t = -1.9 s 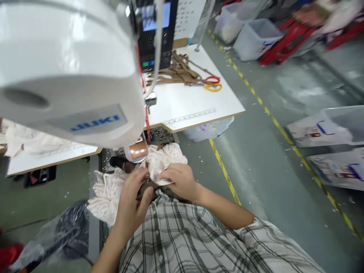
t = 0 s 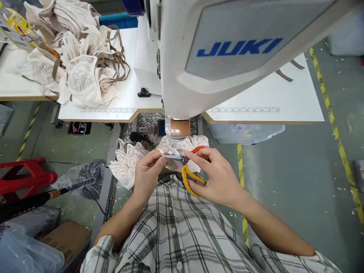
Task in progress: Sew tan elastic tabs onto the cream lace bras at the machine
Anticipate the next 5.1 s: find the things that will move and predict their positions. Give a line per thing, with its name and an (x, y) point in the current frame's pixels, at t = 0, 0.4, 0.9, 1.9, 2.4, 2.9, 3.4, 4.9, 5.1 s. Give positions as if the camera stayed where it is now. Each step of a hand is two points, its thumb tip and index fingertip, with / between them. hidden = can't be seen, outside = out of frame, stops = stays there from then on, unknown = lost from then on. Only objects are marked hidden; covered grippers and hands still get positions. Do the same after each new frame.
red and yellow scissors: (191, 165) (190, 162) (188, 160) (190, 162) (183, 162) (180, 160) (180, 162) (178, 163) (177, 163)
right hand: (190, 176)/(184, 153) (189, 174)/(184, 150) (182, 165)/(179, 147) (187, 166)/(186, 150) (181, 167)/(179, 149) (176, 166)/(175, 147) (178, 168)/(176, 150) stops

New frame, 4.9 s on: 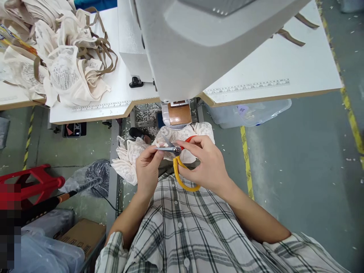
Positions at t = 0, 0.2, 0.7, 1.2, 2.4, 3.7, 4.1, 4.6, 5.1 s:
red and yellow scissors: (180, 155) (179, 156) (178, 156) (180, 156) (246, 91) (251, 65) stops
black thread snips on red cord: hidden hidden hidden hidden hidden (272, 137) (182, 148) (172, 147) (180, 143)
cream lace bra: (178, 136) (178, 135) (179, 136) (179, 136) (188, 143) (180, 136) (194, 134) stops
left hand: (162, 151)/(163, 145) (163, 151)/(162, 145) (163, 151)/(161, 147) (163, 151)/(161, 146) (160, 146)/(156, 140) (142, 135)/(140, 135) (158, 136)/(158, 135) (161, 139)/(160, 135) (161, 139)/(161, 138)
right hand: (181, 161)/(177, 142) (179, 161)/(175, 142) (177, 161)/(174, 142) (179, 163)/(176, 143) (237, 95)/(244, 80) (263, 124)/(253, 121) (179, 150)/(176, 149) (170, 150)/(164, 143) (179, 146)/(171, 144)

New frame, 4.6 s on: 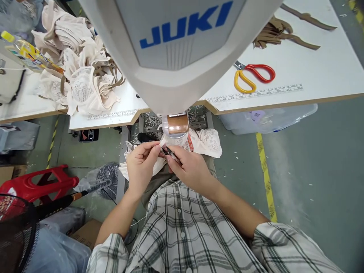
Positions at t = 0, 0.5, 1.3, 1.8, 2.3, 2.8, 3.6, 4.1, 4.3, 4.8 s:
black thread snips on red cord: (171, 154) (177, 151) (177, 147) (170, 152) (172, 154) (168, 156) (202, 153) (169, 157) (188, 147) (214, 139)
cream lace bra: (189, 143) (192, 141) (192, 142) (191, 142) (188, 144) (187, 145) (182, 146) (189, 144) (179, 148) (179, 149)
left hand: (159, 147)/(160, 143) (161, 146)/(161, 145) (156, 145)/(158, 144) (160, 150)/(161, 150) (158, 151)/(158, 149) (159, 153)/(159, 150) (156, 153)/(157, 152) (161, 158)/(164, 155) (153, 151)/(153, 151) (150, 151)/(150, 151)
right hand: (169, 157)/(164, 150) (175, 154)/(170, 151) (172, 155)/(176, 157) (164, 154)/(164, 151) (170, 158)/(171, 160) (167, 159)/(167, 164) (187, 158)/(186, 158) (167, 157)/(167, 157) (177, 154)/(181, 159) (207, 140)/(207, 139)

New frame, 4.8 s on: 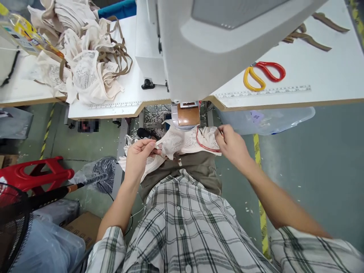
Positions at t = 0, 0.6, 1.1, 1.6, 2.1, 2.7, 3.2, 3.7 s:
black thread snips on red cord: (221, 133) (174, 153) (173, 151) (196, 143) (177, 150) (200, 142) hidden hidden
cream lace bra: (187, 141) (192, 139) (194, 138) (187, 140) (194, 137) (186, 140) (200, 137) (205, 134)
left hand: (156, 141)/(155, 142) (162, 144)/(162, 143) (163, 144)/(163, 143) (163, 145)/(162, 145) (165, 146)/(164, 145) (166, 147)/(167, 147) (181, 152)/(179, 155) (200, 153)/(188, 164)
right hand: (214, 134)/(214, 133) (171, 156)/(169, 157) (171, 155)/(169, 159) (183, 145)/(184, 143) (173, 153)/(174, 156) (194, 139)/(193, 142) (178, 163)/(179, 162) (200, 148)/(200, 152)

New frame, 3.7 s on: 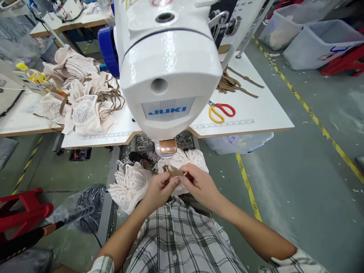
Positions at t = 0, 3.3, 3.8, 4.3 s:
cream lace bra: (183, 162) (180, 161) (176, 162) (174, 161)
left hand: (180, 179)/(172, 189) (167, 159)/(165, 147) (157, 150)/(159, 147) (150, 146)/(155, 152)
right hand: (180, 175)/(181, 178) (182, 132)/(180, 131) (175, 145)/(177, 143) (173, 146)/(176, 142)

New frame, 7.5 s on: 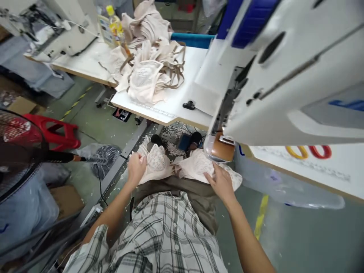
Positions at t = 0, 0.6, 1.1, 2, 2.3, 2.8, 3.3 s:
cream lace bra: (204, 168) (244, 168) stops
cream lace bra: (154, 162) (196, 197) (243, 201) (244, 206) (241, 199) (241, 171) (217, 171)
tan elastic tab: hidden hidden hidden (322, 138) (277, 163) hidden hidden
left hand: (145, 157)/(143, 157) (195, 168)/(191, 165) (244, 179)/(230, 184) (243, 172)/(237, 175) (256, 182)/(247, 192) (225, 147)/(228, 141) (218, 150)/(221, 142)
right hand: (206, 171)/(212, 162) (197, 203)/(203, 203) outside (292, 161)/(279, 157) (256, 174)/(246, 171) (256, 129)/(256, 136) (267, 124)/(249, 127)

